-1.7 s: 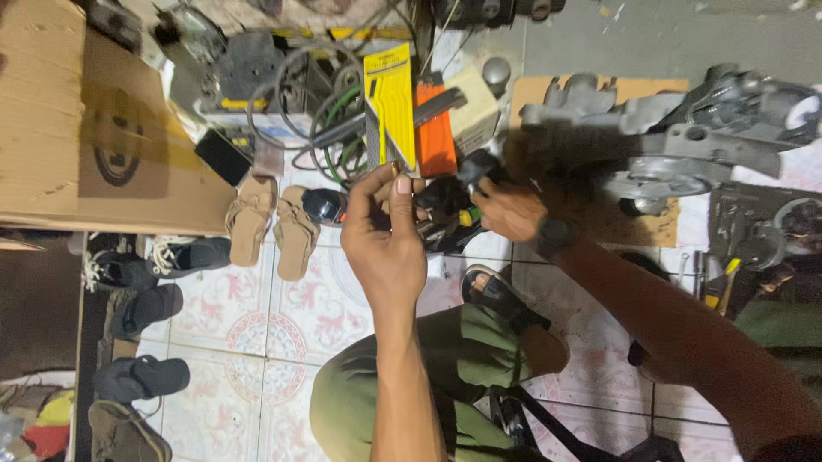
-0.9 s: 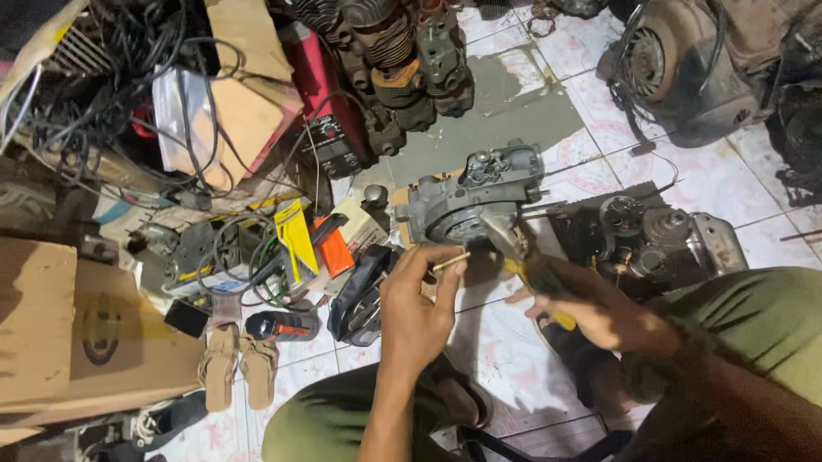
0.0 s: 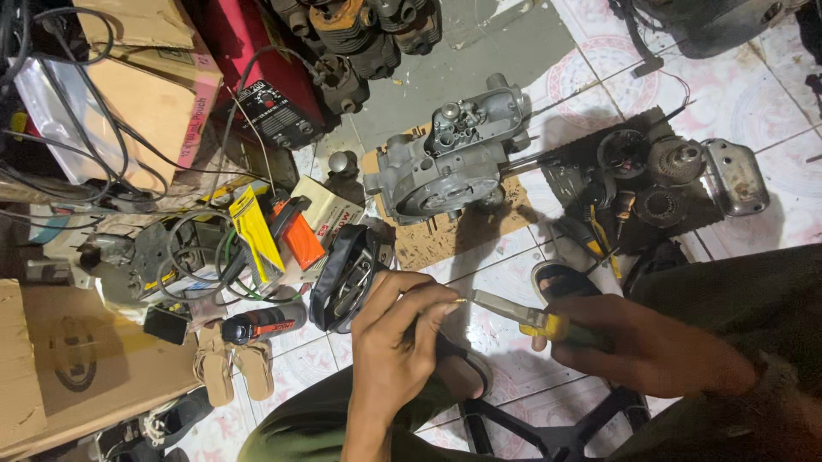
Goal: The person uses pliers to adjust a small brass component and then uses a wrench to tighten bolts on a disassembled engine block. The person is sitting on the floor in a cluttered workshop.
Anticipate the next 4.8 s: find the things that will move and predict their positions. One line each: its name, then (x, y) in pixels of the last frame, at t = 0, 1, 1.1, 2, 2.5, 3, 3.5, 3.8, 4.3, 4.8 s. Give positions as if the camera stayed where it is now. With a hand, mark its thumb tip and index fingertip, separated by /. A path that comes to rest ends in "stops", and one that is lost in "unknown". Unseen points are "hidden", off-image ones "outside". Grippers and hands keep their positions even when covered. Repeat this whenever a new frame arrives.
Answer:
pliers with green and yellow handles: (546, 323) (538, 327) (538, 328) (540, 328) (547, 329) (545, 348) (541, 334) (543, 326) (549, 328) (553, 317)
small brass jet tube: (460, 300) (458, 312) (458, 313) (464, 318) hidden hidden hidden hidden (485, 347) (471, 332)
left hand: (445, 298)/(454, 295) (439, 307)/(453, 305) (439, 308)/(454, 306) (430, 317)/(460, 314) (440, 328)/(465, 328) (469, 357)/(460, 368) (474, 355)/(455, 384) (470, 350)/(463, 387) (483, 349)/(461, 358) (478, 338)/(462, 373)
right hand: (557, 357)/(536, 335) (552, 355)/(556, 341) (546, 355)/(554, 354) (544, 341)/(562, 346) (585, 355)/(573, 338) (575, 355)/(569, 362) (570, 321)/(566, 322) (567, 308)/(574, 311) (571, 347)/(578, 330) (576, 311)/(580, 308)

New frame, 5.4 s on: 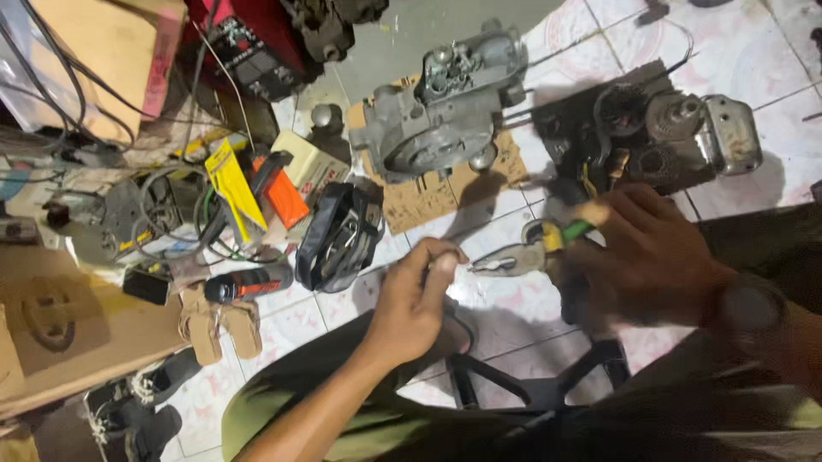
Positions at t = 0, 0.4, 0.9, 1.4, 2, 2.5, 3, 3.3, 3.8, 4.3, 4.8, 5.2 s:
pliers with green and yellow handles: (546, 250) (545, 245) (547, 238) (540, 257) (547, 263) (554, 268) (559, 271) (559, 271) (562, 272) (559, 263) (544, 230) (542, 220)
small brass jet tube: (446, 268) (434, 254) (427, 256) (453, 264) (457, 268) (475, 285) (505, 291) (507, 290) (509, 293) (505, 292) (499, 286) (498, 282)
left hand: (449, 259)/(462, 264) (463, 265)/(460, 261) (456, 258)/(457, 262) (479, 274)/(489, 278) (492, 281)/(501, 279) (475, 293)/(479, 280) (497, 290)/(494, 285) (495, 288)/(495, 286) (499, 293)/(495, 289) (500, 296)/(494, 285) (497, 297)/(479, 281) (493, 294)/(476, 261)
right hand: (583, 263)/(565, 258) (585, 260)/(572, 248) (567, 270)/(564, 243) (512, 282)/(504, 258) (516, 289)/(510, 272) (525, 284)/(532, 290) (525, 287)/(518, 279) (526, 288)/(536, 285) (529, 283)/(521, 286) (521, 290)/(515, 280) (519, 287)/(508, 278) (521, 281)/(505, 269)

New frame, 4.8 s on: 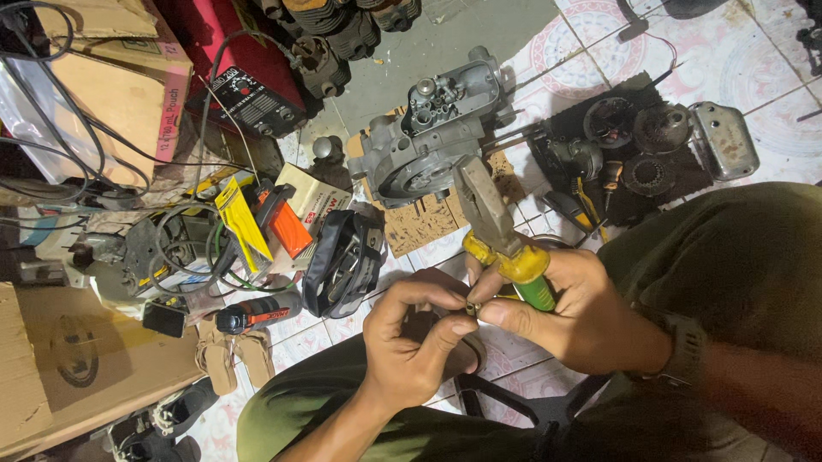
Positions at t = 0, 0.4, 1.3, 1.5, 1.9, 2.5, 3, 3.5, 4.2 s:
pliers with green and yellow handles: (509, 254) (507, 244) (495, 239) (494, 240) (490, 244) (492, 248) (494, 250) (498, 255) (508, 260)
small brass jet tube: (470, 309) (468, 305) (470, 308) (468, 307) (459, 305) (454, 301) (457, 307) stops
left hand: (468, 320)/(453, 305) (462, 318)/(446, 287) (500, 339)/(461, 277) (496, 333)/(461, 276) (480, 324)/(454, 273) (477, 321)/(449, 268) (471, 320)/(459, 280) (467, 321)/(458, 297) (469, 316)/(464, 296)
right hand: (487, 309)/(478, 301) (490, 304)/(477, 292) (495, 294)/(480, 288) (493, 296)/(478, 296) (490, 301)/(476, 300) (492, 309)/(483, 312) (493, 321)/(483, 314) (490, 323)/(482, 320) (492, 316)/(487, 308)

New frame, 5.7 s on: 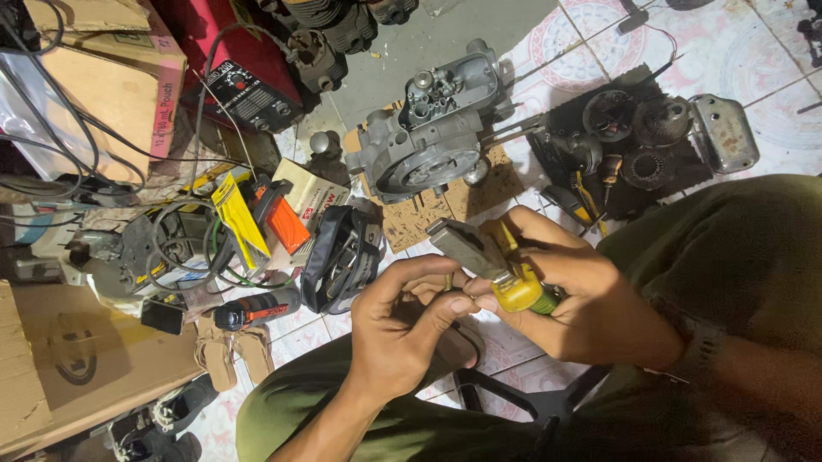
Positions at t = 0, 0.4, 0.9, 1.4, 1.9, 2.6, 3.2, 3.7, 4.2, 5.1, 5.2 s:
pliers with green and yellow handles: (503, 269) (508, 266) (502, 266) (702, 6) (589, 117) (551, 125) (535, 126) (544, 117) (590, 110) (603, 208) (597, 216)
small brass jet tube: (448, 281) (447, 282) (448, 278) (545, 99) (541, 165) hidden hidden hidden (548, 157) (498, 223) (493, 227)
left hand: (467, 299)/(454, 268) (465, 298)/(455, 269) (468, 297)/(454, 265) (552, 112)/(556, 88) (546, 167)/(545, 164) (530, 177)/(531, 176) (534, 167)/(537, 168) (532, 165)/(536, 171) (548, 165)/(546, 161) (497, 231)/(498, 224) (494, 234)/(496, 225)
right hand: (481, 296)/(464, 285) (482, 296)/(475, 289) (480, 295)/(472, 280) (669, 92)/(666, 72) (584, 136)/(591, 135) (553, 135)/(557, 141) (539, 136)/(551, 138) (546, 129)/(552, 134) (598, 125)/(599, 138) (641, 225)/(629, 231) (650, 233)/(632, 235)

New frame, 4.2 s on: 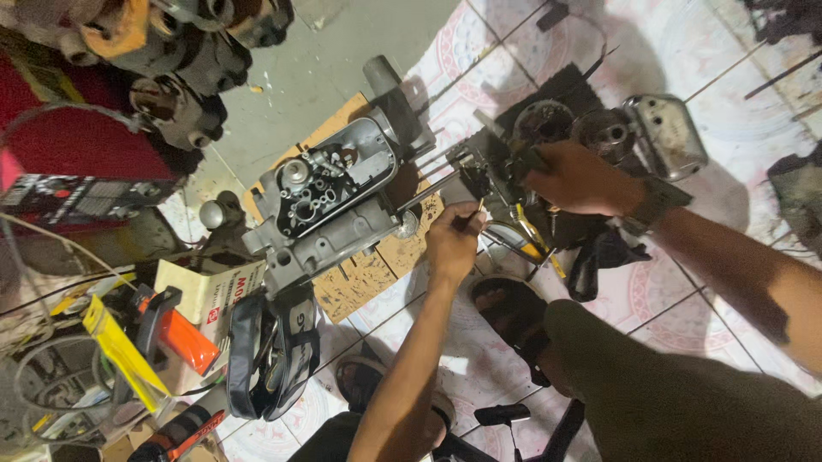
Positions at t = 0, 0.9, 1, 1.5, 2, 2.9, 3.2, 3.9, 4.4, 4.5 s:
pliers with green and yellow handles: (516, 153) (551, 385) (544, 394) (526, 396) (522, 411) (516, 375) (515, 386) (513, 388) (533, 336) (573, 321)
small brass jet tube: (479, 205) outside outside outside outside (401, 447) (403, 456) (407, 453) (414, 421) (415, 415)
left hand: (481, 216)/(478, 209) outside outside outside outside outside outside outside outside outside
right hand: (529, 171)/(533, 185) (605, 411)/(590, 415) (618, 421)/(594, 424) (587, 426)/(574, 414) (586, 449)/(561, 430) (572, 385)/(559, 377) (572, 393)/(555, 390) (562, 378)/(562, 384) (596, 337)/(587, 327) (628, 308)/(632, 306)

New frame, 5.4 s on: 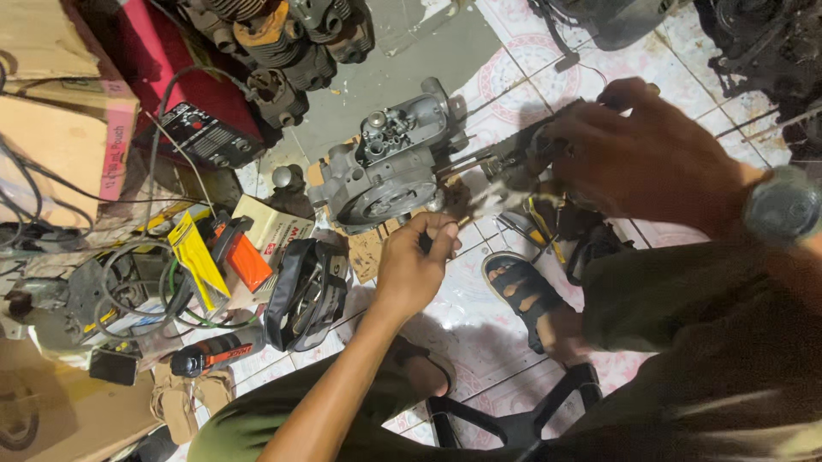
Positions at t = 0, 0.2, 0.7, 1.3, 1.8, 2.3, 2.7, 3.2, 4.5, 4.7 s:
pliers with green and yellow handles: (539, 157) (572, 133) (546, 132) (538, 134) (535, 134) (533, 132) (535, 131) (546, 165) (375, 255) (375, 253)
small brass jet tube: (462, 222) (486, 208) hidden hidden (489, 176) hidden hidden hidden hidden hidden
left hand: (451, 228)/(454, 229) (479, 212)/(480, 214) (488, 200)/(486, 203) (486, 188)/(483, 204) (493, 183)/(489, 186) (491, 167)/(483, 166) (490, 167)/(479, 163) (487, 198)/(485, 207) (268, 273)/(279, 263) (276, 272)/(287, 264)
right hand: (569, 172)/(561, 173) (603, 146)/(594, 137) (550, 150)/(554, 155) (544, 148)/(547, 158) (542, 145)/(545, 154) (541, 145)/(540, 155) (541, 148)/(546, 155) (567, 176)/(573, 183) (396, 266)/(386, 256) (394, 258)/(385, 252)

